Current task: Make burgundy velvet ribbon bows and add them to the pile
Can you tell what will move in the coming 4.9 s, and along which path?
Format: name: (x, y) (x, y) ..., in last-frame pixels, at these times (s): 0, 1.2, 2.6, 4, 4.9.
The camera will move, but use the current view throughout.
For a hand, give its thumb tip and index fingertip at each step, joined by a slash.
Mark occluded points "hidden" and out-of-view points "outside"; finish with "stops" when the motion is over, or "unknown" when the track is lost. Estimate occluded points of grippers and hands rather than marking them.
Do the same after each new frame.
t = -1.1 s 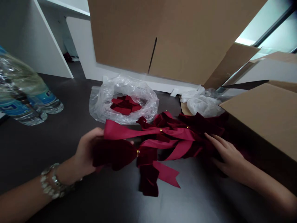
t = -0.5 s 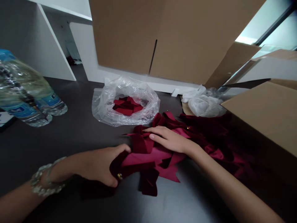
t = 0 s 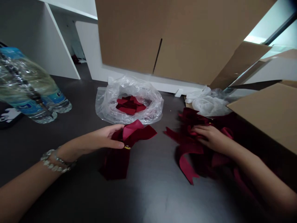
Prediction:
burgundy velvet bow with gold tie: (127, 147) (126, 186) (147, 143) (141, 143) (141, 142)
left hand: (126, 145)/(133, 131) (124, 184)/(143, 173) (130, 133)/(137, 138) (121, 144)/(125, 140) (120, 144)/(115, 146)
right hand: (196, 138)/(189, 135) (126, 210)/(125, 177) (158, 136)/(160, 136) (158, 144)/(154, 138) (163, 142)/(162, 143)

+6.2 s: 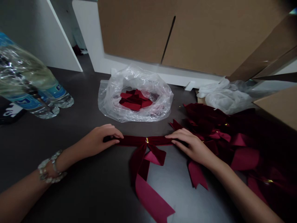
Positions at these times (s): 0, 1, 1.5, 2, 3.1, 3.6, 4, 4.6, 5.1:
left hand: (118, 139)/(122, 139) (135, 143)/(133, 140) (126, 142)/(128, 140) (120, 139)/(128, 137) (121, 137)/(120, 138) (147, 143)/(146, 142) (146, 141)/(144, 143) (142, 139)/(145, 138) (141, 139)/(146, 137)
right hand: (174, 142)/(166, 138) (165, 144)/(161, 141) (171, 144)/(169, 142) (175, 143)/(170, 140) (172, 142)/(171, 142) (160, 151)/(158, 151) (170, 146)/(169, 146) (147, 144)/(147, 139) (149, 143)/(149, 143)

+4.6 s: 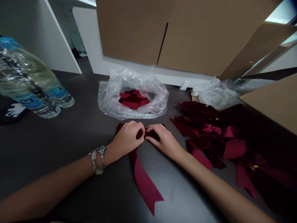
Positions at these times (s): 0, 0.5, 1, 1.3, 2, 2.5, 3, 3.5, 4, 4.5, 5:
left hand: (141, 134)/(144, 133) (140, 134)/(145, 132) (139, 139)/(142, 136) (138, 140)/(139, 138) (139, 137)/(141, 135) (132, 139)/(142, 133) (129, 139)/(140, 124) (140, 136)/(147, 125) (133, 132)/(137, 131) (136, 132)/(136, 130) (128, 131)/(127, 128)
right hand: (145, 138)/(146, 134) (148, 137)/(148, 137) (149, 142)/(147, 142) (148, 142)/(147, 143) (147, 140)/(146, 140) (149, 138)/(147, 139) (148, 138)/(146, 138) (150, 137)/(148, 139) (157, 134)/(153, 132) (157, 136)/(155, 132) (165, 136)/(162, 133)

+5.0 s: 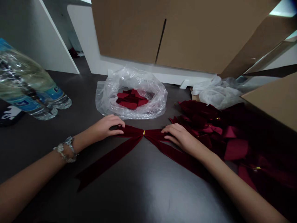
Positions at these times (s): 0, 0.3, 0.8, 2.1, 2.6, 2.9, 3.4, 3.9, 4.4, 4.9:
burgundy velvet bow with gold tie: (144, 133) (144, 133) (144, 133) (145, 132) (137, 136) (133, 139) (137, 136) (130, 137) (127, 129) (127, 129)
short burgundy velvet ribbon strip: hidden hidden hidden hidden hidden hidden hidden (133, 97) (123, 132) (125, 131)
left hand: (126, 133)/(125, 130) (124, 132)/(123, 130) (119, 130)/(123, 130) (126, 136)/(128, 129) (119, 136)/(132, 130) (135, 144)/(137, 136) (120, 146)/(136, 134) (110, 139)/(125, 133) (126, 131)/(129, 128) (128, 135)/(129, 132)
right hand: (164, 137)/(161, 134) (167, 136)/(163, 134) (169, 135)/(170, 135) (151, 140)/(150, 131) (143, 142)/(136, 136) (141, 145)/(135, 139) (138, 112)/(137, 113) (136, 98)/(135, 100) (130, 139)/(128, 137) (132, 133)/(132, 127)

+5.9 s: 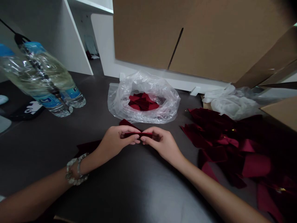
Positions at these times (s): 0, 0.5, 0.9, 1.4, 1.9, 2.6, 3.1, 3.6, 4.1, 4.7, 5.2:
burgundy velvet bow with gold tie: (142, 133) (142, 133) (142, 133) (142, 133) (142, 133) (142, 133) (141, 135) (144, 136) (147, 139) stops
short burgundy velvet ribbon strip: (140, 135) (141, 135) (142, 134) (142, 133) (144, 129) (141, 132) (141, 134) (145, 136) (145, 138) stops
left hand: (140, 136)/(140, 133) (140, 137)/(141, 134) (140, 137)/(139, 135) (138, 135)/(138, 134) (136, 138)/(140, 138) (140, 141)/(143, 141) (139, 148)/(141, 141) (142, 150)/(144, 143) (145, 139)/(140, 144) (145, 139)/(144, 141) (146, 140)/(143, 144)
right hand: (141, 137)/(141, 136) (141, 138)/(142, 137) (144, 136)/(145, 137) (145, 134)/(145, 135) (148, 125)/(149, 126) (143, 129)/(145, 128) (147, 132)/(144, 136) (144, 137)/(148, 140) (146, 140)/(145, 143) (149, 138)/(145, 142) (150, 139)/(142, 140)

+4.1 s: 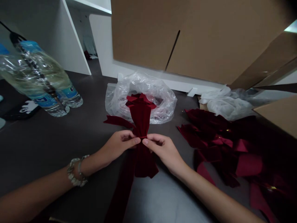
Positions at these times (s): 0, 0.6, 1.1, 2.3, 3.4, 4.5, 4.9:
left hand: (142, 139)/(137, 144) (142, 138)/(141, 141) (142, 140)/(139, 143) (138, 138)/(138, 137) (140, 138)/(137, 138) (138, 137)/(134, 137) (140, 140)/(136, 139)
right hand: (142, 140)/(141, 142) (145, 137)/(141, 142) (146, 139)/(138, 139) (145, 138)/(146, 141) (147, 138)/(149, 143) (146, 136)/(142, 138) (145, 137)/(147, 144)

